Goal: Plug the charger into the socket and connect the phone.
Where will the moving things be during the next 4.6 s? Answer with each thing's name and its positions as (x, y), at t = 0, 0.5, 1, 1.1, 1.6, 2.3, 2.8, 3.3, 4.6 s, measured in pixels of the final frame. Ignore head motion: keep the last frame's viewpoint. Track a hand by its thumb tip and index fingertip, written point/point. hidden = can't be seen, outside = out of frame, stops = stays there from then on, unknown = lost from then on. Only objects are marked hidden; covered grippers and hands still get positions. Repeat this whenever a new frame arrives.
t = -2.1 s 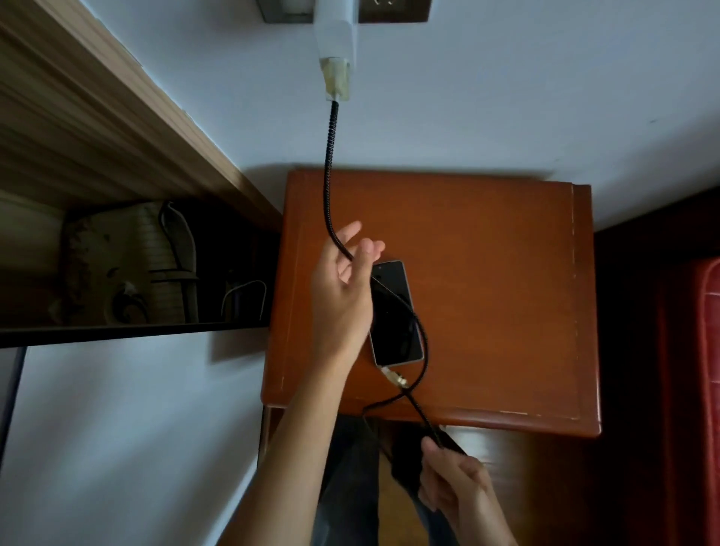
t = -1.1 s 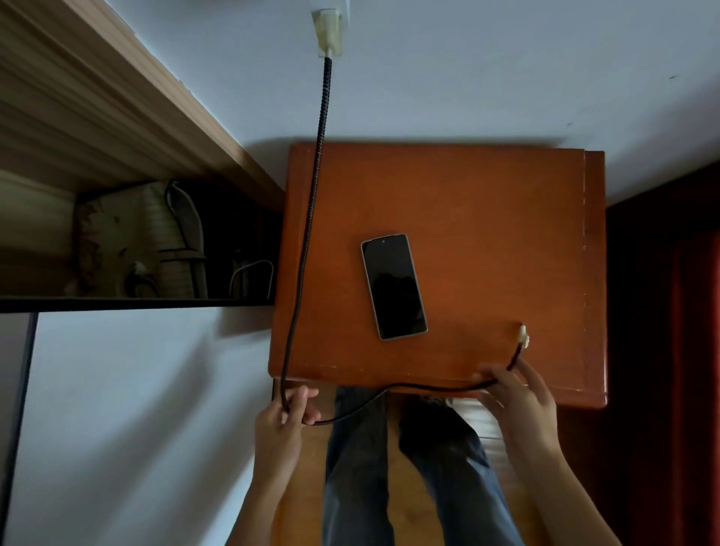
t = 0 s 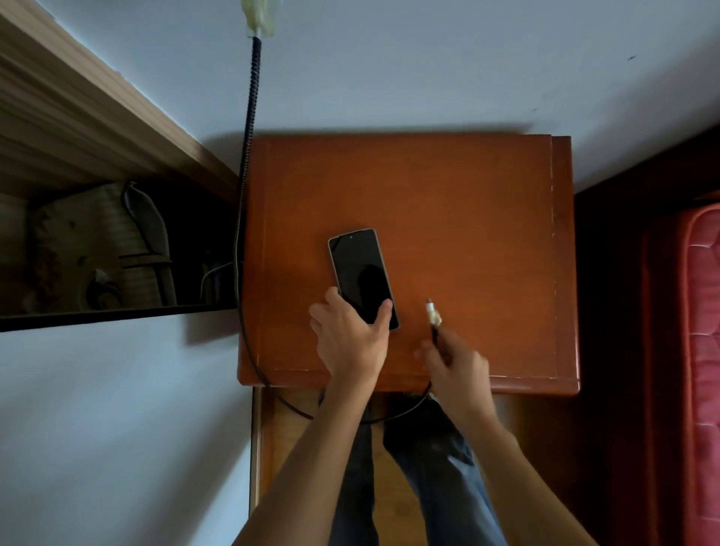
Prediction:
silver-edged smartphone: (363, 281) (366, 273) (367, 265) (367, 265) (367, 267) (352, 279) (328, 279) stops
black braided charging cable: (238, 298) (229, 297) (227, 291) (226, 291) (235, 294) (244, 301) (262, 299) (300, 302) (300, 302)
left hand: (389, 299)/(337, 290) (399, 290)/(343, 277) (396, 269)/(354, 270) (395, 268)/(354, 269) (398, 268)/(355, 272) (387, 291)/(343, 289) (359, 304)/(298, 274) (351, 224)/(305, 195) unknown
right hand: (427, 343)/(423, 349) (402, 360)/(397, 338) (408, 333)/(400, 323) (405, 333)/(402, 323) (397, 333)/(403, 329) (373, 344)/(378, 341) (360, 336)/(357, 326) (407, 198)/(387, 210) unknown

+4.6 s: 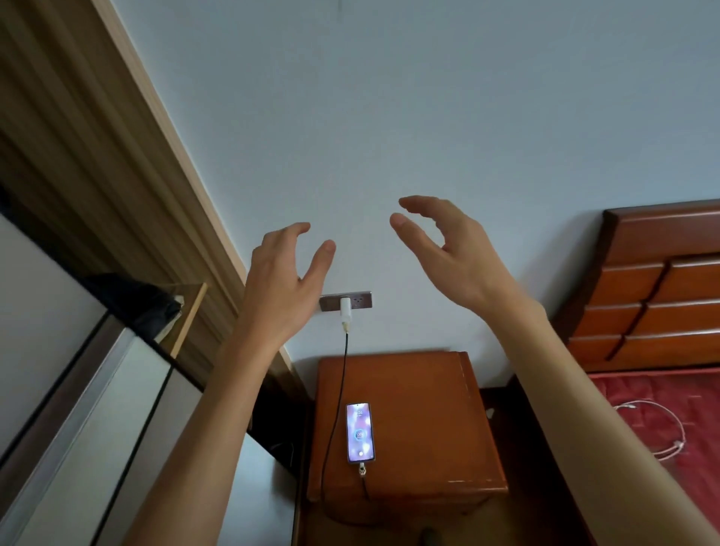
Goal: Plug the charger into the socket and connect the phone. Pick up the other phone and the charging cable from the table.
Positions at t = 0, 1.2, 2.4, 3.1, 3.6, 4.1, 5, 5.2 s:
left hand: (327, 242)/(309, 221) outside unknown
right hand: (398, 215)/(398, 201) outside/(119, 479) unknown

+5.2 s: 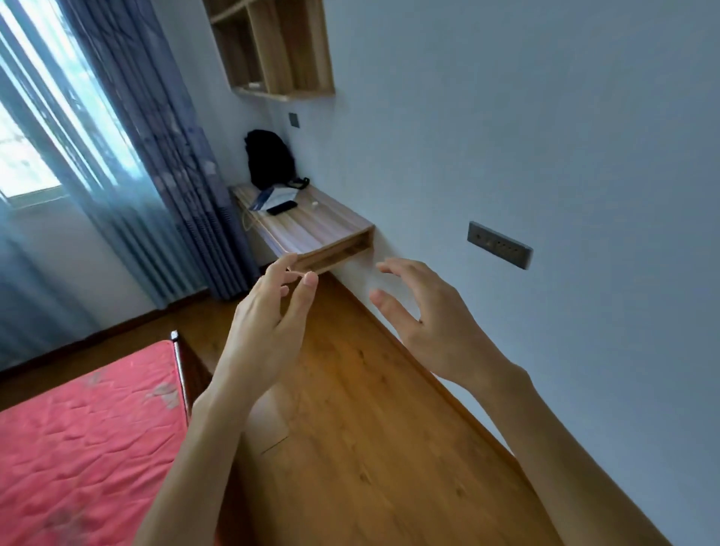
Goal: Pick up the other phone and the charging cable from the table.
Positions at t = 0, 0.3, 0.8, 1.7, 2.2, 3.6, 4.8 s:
black smartphone with sticker on case: (282, 207) (282, 207) (282, 207) (282, 207) (282, 207) (279, 196) (285, 187)
left hand: (310, 275)/(299, 247) (258, 241)/(252, 227) (180, 184)/(182, 183) (209, 147)/(209, 151) (204, 144)/(205, 147) (281, 201)/(283, 200) (290, 204)/(287, 203)
right hand: (371, 292)/(372, 262) (308, 247)/(309, 230) (226, 179)/(229, 173) (242, 148)/(242, 147) (243, 144)/(245, 145) (284, 204)/(289, 208) (296, 211)/(292, 205)

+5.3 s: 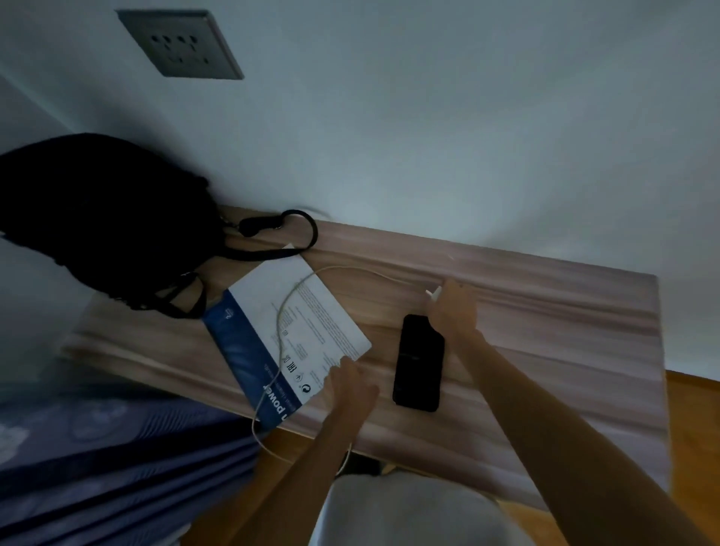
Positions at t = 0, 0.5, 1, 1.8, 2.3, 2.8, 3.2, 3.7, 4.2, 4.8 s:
black smartphone with sticker on case: (419, 362) (419, 362) (419, 362) (419, 362) (419, 362) (417, 361) (418, 356) (382, 295) (453, 318) outside
white charging cable with cube adapter: (279, 362) (271, 369) (307, 314) (310, 283) (322, 284) (348, 312) (350, 313) (329, 306) (350, 295) outside
left hand: (372, 386)/(356, 373) (355, 372)/(346, 366) (315, 277)/(343, 283) (279, 251)/(307, 242) (278, 231)/(288, 248) (340, 273)/(360, 292) (347, 278)/(367, 300) (320, 266)/(340, 288) (358, 247)/(372, 288) (711, 537)/outside
right hand: (433, 300)/(445, 291) (406, 309)/(414, 306) (351, 313)/(346, 306) (335, 292)/(335, 277) (380, 329)/(375, 311) (412, 346)/(448, 329) (388, 362)/(442, 323) (373, 306)/(377, 283) (491, 301)/(446, 268) outside

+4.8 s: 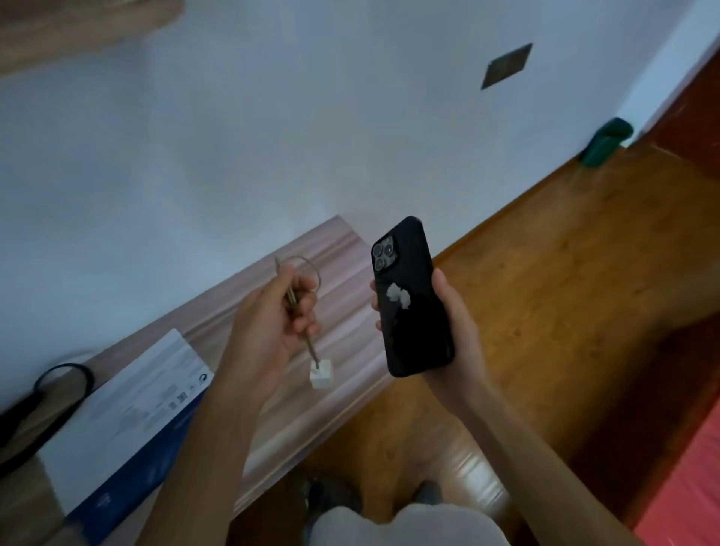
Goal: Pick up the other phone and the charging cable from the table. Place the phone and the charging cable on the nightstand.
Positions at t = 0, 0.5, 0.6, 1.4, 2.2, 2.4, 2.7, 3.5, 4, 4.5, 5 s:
black smartphone with sticker on case: (412, 297) outside outside outside outside outside outside outside outside outside outside
white charging cable with cube adapter: (303, 320) (525, 295) (553, 277) (637, 124) outside outside outside outside outside outside outside
left hand: (292, 262)/(318, 284) (524, 230)/(546, 256) (555, 215)/(578, 242) (660, 91)/(673, 111) outside outside outside outside outside outside outside
right hand: (431, 276)/(394, 269) outside/(669, 270) outside/(699, 262) outside outside outside outside outside outside outside outside

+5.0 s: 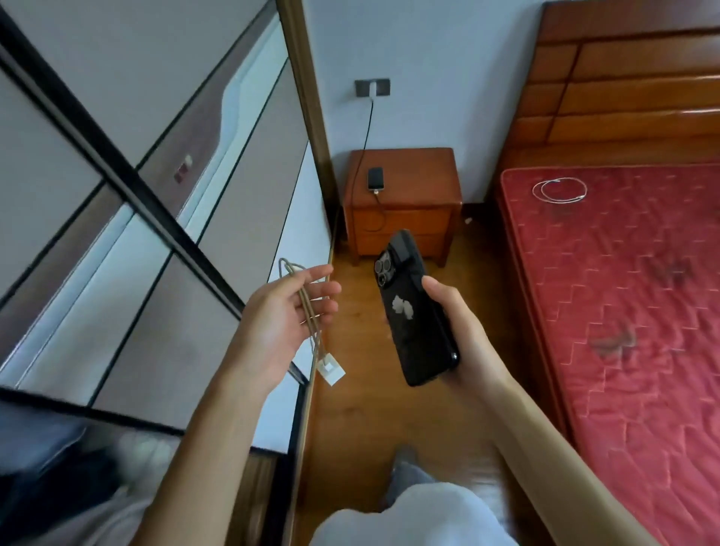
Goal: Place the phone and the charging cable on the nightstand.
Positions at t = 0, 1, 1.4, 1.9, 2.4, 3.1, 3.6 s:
black smartphone with sticker on case: (415, 308) (382, 55) (398, 43) (398, 98) (396, 140) (400, 124) (400, 124)
white charging cable with cube adapter: (309, 317) (346, 103) (366, 94) (376, 120) (379, 147) (388, 134) (387, 135)
left hand: (305, 274)/(332, 272) (347, 85)/(360, 86) (363, 82)/(374, 82) (374, 115)/(381, 114) (377, 143)/(384, 146) (384, 131)/(392, 130) (375, 130)/(382, 131)
right hand: (420, 285)/(395, 289) (396, 72)/(388, 92) (403, 76)/(401, 89) (393, 134)/(401, 137) (393, 174)/(406, 170) (397, 171)/(395, 160) (402, 139)/(402, 144)

